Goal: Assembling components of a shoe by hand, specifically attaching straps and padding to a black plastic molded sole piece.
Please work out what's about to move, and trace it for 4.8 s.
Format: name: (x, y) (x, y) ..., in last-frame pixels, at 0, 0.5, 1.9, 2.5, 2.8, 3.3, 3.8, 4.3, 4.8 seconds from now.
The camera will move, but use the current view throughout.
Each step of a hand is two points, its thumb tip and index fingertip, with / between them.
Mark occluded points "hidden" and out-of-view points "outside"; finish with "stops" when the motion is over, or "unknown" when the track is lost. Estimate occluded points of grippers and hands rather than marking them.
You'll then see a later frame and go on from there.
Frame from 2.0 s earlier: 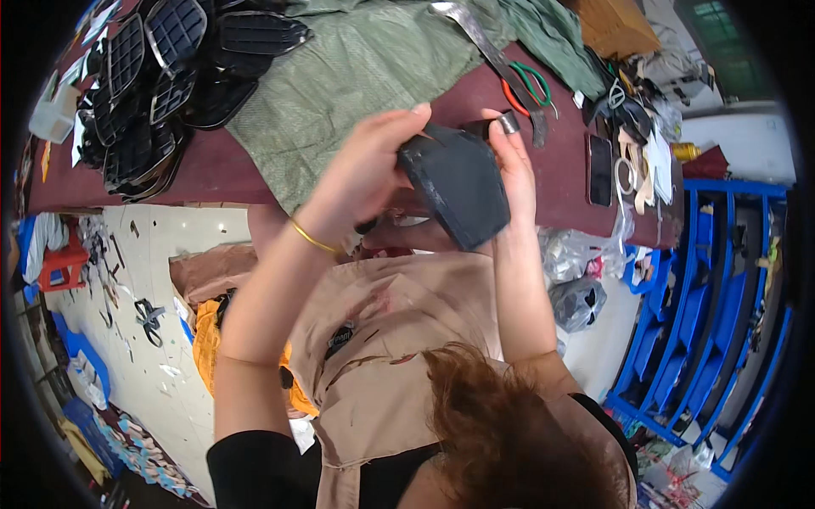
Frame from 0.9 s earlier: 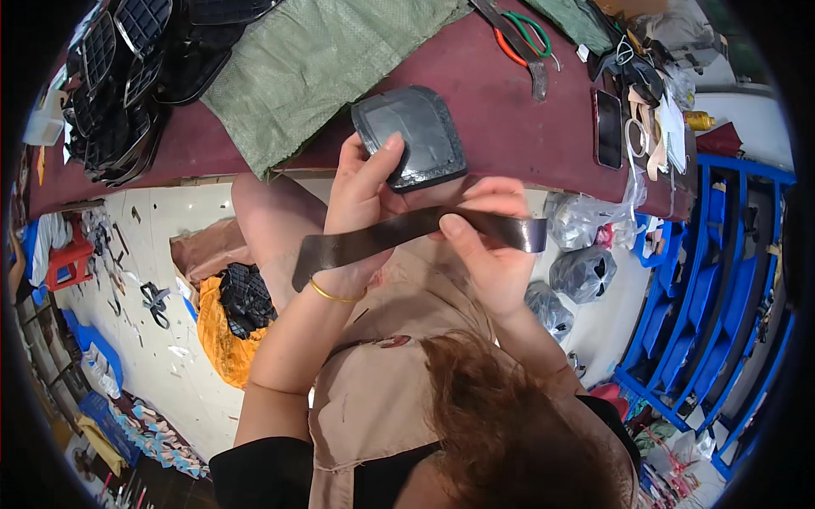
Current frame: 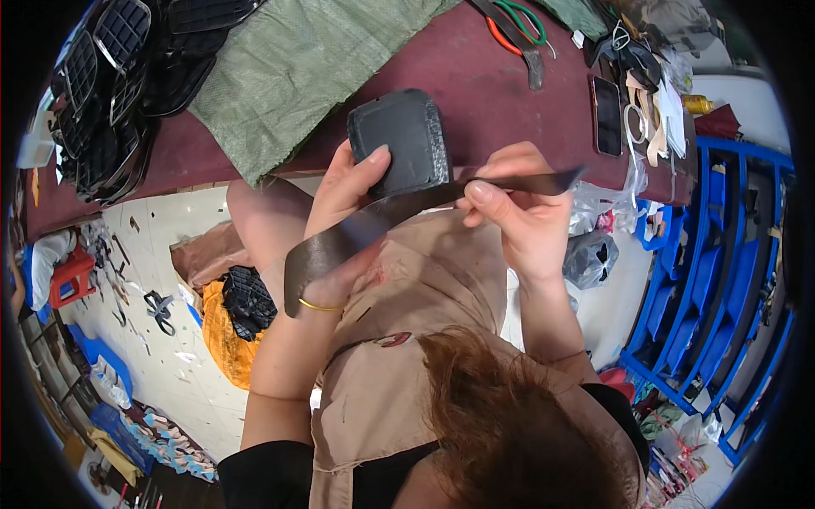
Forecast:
black molded plastic sole piece: (400, 144) (416, 168) (484, 122) (458, 132) (443, 158) (441, 178) (421, 190) (418, 179) (445, 159)
dark metallic wrapping strip: (420, 200) (428, 235) (456, 236) (448, 209) (428, 234) (414, 231) (429, 130) (459, 178) (399, 121)
left hand: (377, 148)/(391, 126) (401, 175)/(412, 135) (440, 179)/(385, 63) (336, 120)/(350, 94) (360, 89)/(363, 66) (388, 104)/(395, 84) (376, 121)/(410, 116) (362, 77)/(396, 97) (377, 148)/(402, 79)
right hand: (469, 195)/(486, 174) (463, 196)/(472, 177) (490, 145)/(525, 49) (471, 116)/(457, 79) (455, 140)/(433, 101) (444, 174)/(421, 115) (480, 206)/(448, 110) (434, 99)/(418, 103) (484, 86)/(441, 85)

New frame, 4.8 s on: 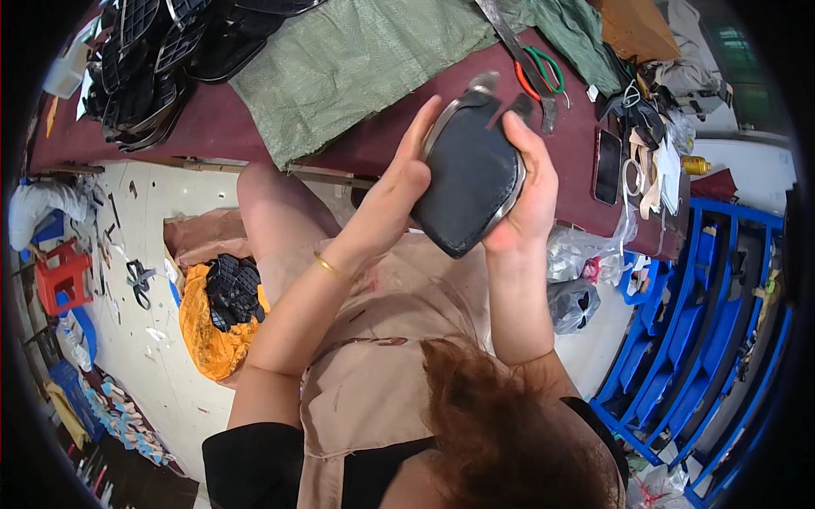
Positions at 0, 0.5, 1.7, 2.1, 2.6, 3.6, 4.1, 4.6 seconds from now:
black molded plastic sole piece: (466, 177) (497, 150) (380, 158) (357, 160) (365, 142) (369, 137) (408, 147) (403, 175)
dark metallic wrapping strip: (433, 136) (443, 165) (427, 222) (426, 199) (426, 196) (427, 161) (444, 192) (461, 216)
left hand: (417, 152)/(439, 102) (453, 167)/(437, 102) (296, 103)/(409, 95) (274, 112)/(383, 89) (256, 108)/(394, 88) (293, 80)/(402, 89) (333, 83)/(419, 88) (330, 108)/(435, 130)
right hand: (510, 120)/(474, 112) (575, 151)/(532, 112) (438, 235)/(441, 236) (457, 219)/(455, 221) (448, 220)/(433, 228) (438, 184)/(420, 181) (455, 227)/(437, 214) (473, 248)/(449, 232)

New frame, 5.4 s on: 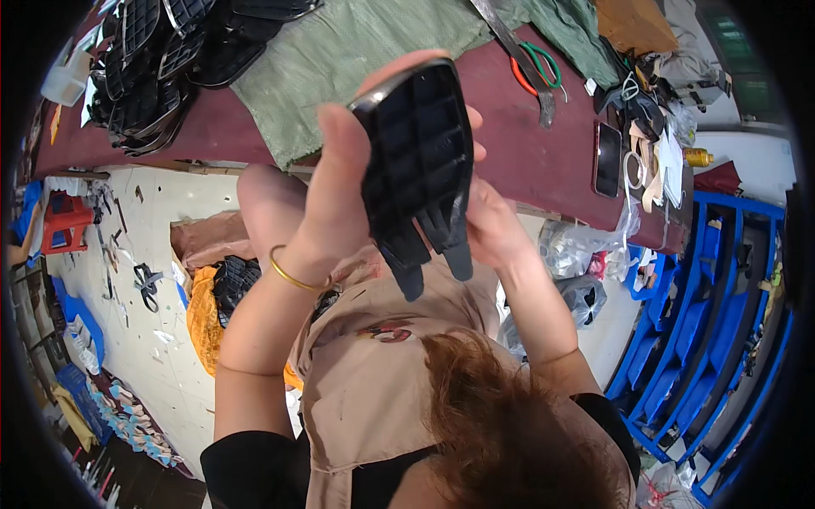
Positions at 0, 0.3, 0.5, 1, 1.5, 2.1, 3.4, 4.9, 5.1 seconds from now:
black molded plastic sole piece: (416, 146) (416, 127) (427, 130) (423, 133) (478, 110) (438, 123) (449, 163) (472, 105) (452, 110)
dark metallic wrapping strip: (458, 235) (444, 218) (425, 210) (375, 126) (425, 149) (465, 159) (476, 168) (496, 141) (436, 76)
left hand: (312, 102)/(455, 70) (346, 87)/(432, 59) (406, 121)/(443, 79) (330, 75)/(440, 93) (410, 165)/(424, 194) (414, 86)/(425, 73) (461, 131)/(464, 111) (382, 119)/(388, 112) (414, 104)/(436, 113)
right hand: (467, 182)/(418, 196) (455, 184)/(426, 225) (431, 195)/(417, 221) (434, 162)/(422, 160) (477, 137)/(471, 117) (472, 117)/(435, 122) (463, 112)/(455, 124) (510, 65)/(464, 63) (493, 70)/(439, 71)

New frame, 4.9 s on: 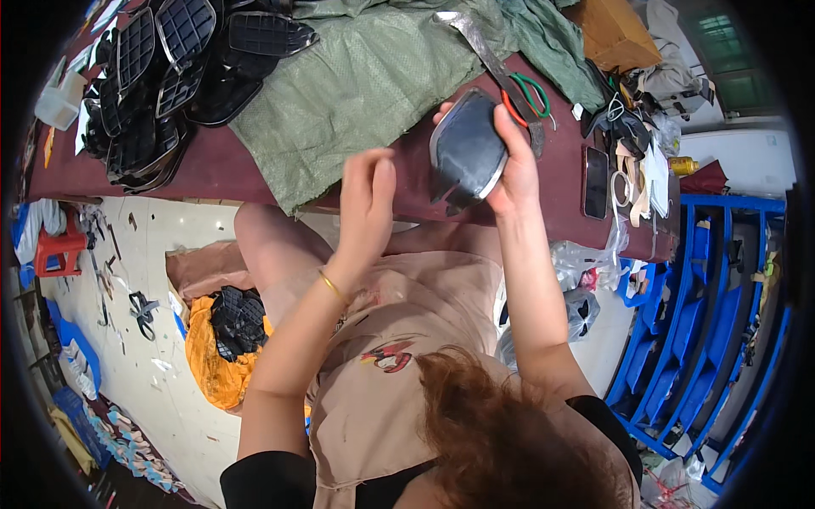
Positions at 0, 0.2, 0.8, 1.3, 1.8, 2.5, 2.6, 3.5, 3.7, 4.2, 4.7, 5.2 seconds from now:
black molded plastic sole piece: (467, 146) (448, 152) (456, 172) (440, 187) hidden hidden hidden hidden hidden hidden hidden hidden
dark metallic wrapping strip: (490, 181) (433, 119) (430, 162) (436, 142) hidden hidden hidden hidden hidden hidden hidden hidden
dark metallic wrapping strip: (500, 75) (500, 75) (500, 75) (500, 75) (500, 75) (436, 67) (450, 125) (463, 154) (462, 152) (464, 131) (714, 230) (383, 48)
dark metallic wrapping strip: hidden hidden hidden hidden hidden (429, 75) (439, 134) (451, 155) (448, 153) (448, 132) (152, 59) (186, 54)
left hand: (383, 164)/(388, 155) (413, 149)/(433, 154) (422, 209)/(422, 160) (428, 176)/(434, 163) outside (415, 104)/(417, 101) (448, 102)/(456, 99) (458, 98)/(487, 140) (452, 86)/(483, 133) (440, 111)/(453, 104) unknown
right hand: (503, 105)/(458, 105) (486, 112)/(435, 113) (480, 128)/(461, 123) (469, 140)/(446, 138) (465, 140)/(464, 135) (436, 96)/(443, 82) (436, 148)/(435, 123) (466, 142)/(476, 136) (463, 133)/(473, 131) (484, 129)/(490, 112) (728, 235)/(723, 233) (439, 90)/(401, 117)

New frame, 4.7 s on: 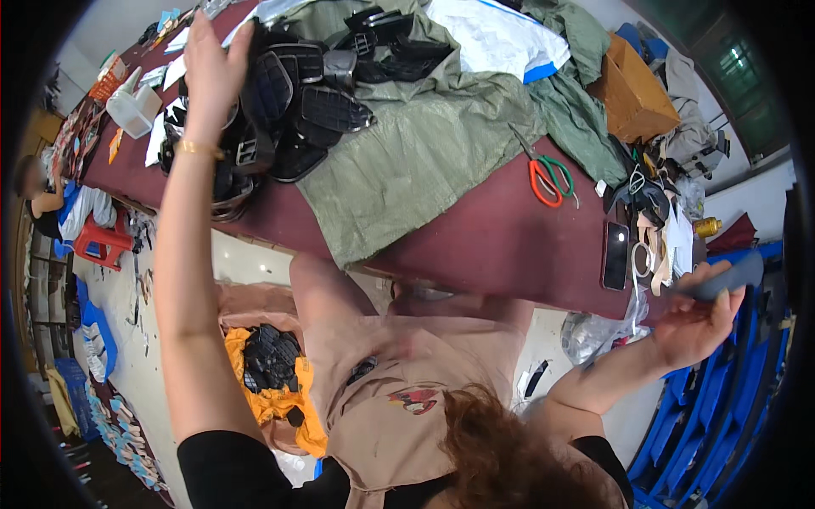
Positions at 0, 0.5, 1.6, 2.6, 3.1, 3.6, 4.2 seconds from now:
dark metallic wrapping strip: (711, 285) (428, 138) (594, 235) (465, 305) (476, 294) (482, 312) (495, 314)
dark metallic wrapping strip: (237, 108) (266, 113) stops
black molded plastic sole piece: hidden hidden (422, 198) (467, 251) (471, 255) (464, 272) (461, 294)
left hand: (250, 30)/(222, 24) (394, 113)/(426, 116) (357, 159)/(422, 160) (456, 241)/(467, 228) (458, 248)/(472, 236) (452, 265)/(472, 245) (452, 292)/(475, 264)
right hand: (721, 287)/(717, 287) (468, 178)/(439, 198) (636, 215)/(619, 196) (483, 306)/(498, 290) (491, 296)/(510, 283) (502, 295)/(508, 283) (502, 289)/(506, 279)

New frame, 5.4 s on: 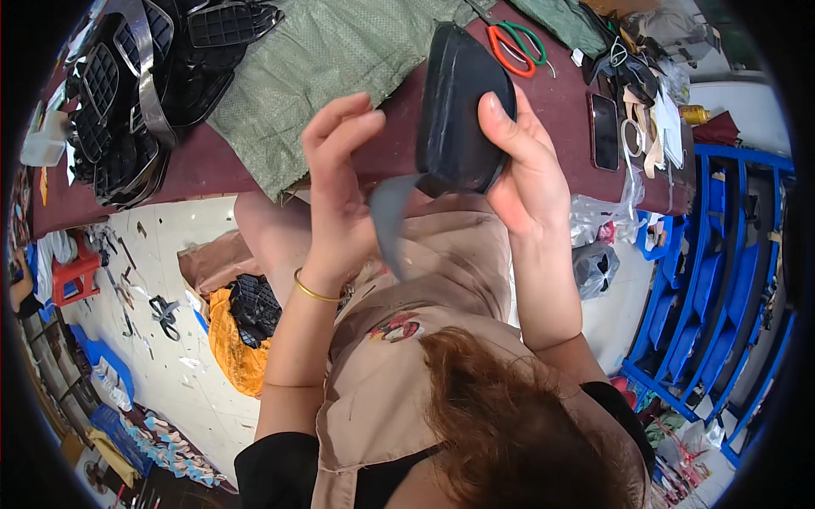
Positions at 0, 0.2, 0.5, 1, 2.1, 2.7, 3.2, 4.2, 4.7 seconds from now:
dark metallic wrapping strip: (423, 186) (433, 187) (443, 177) (419, 176) (364, 171) (383, 125) (403, 107) (508, 145) (420, 215)
black molded plastic sole piece: (466, 111) (469, 107) (463, 101) (454, 128) (413, 180) (409, 179) (437, 156) (500, 155) (374, 145)
left hand: (415, 179)/(387, 122) (421, 204)/(421, 157) (412, 189)/(412, 162) (310, 103)/(338, 84) (355, 107)/(371, 94) (340, 114)/(372, 117) (358, 132)/(390, 89) (391, 114)/(434, 121) (258, 102)/(396, 80)
right hand: (489, 98)/(483, 67) (490, 94)/(478, 73) (482, 88)/(472, 78) (469, 109)/(462, 94) (425, 197)/(428, 124) (404, 117)/(398, 115) (476, 84)/(436, 91) (483, 207)/(484, 177) (429, 171)/(398, 202)

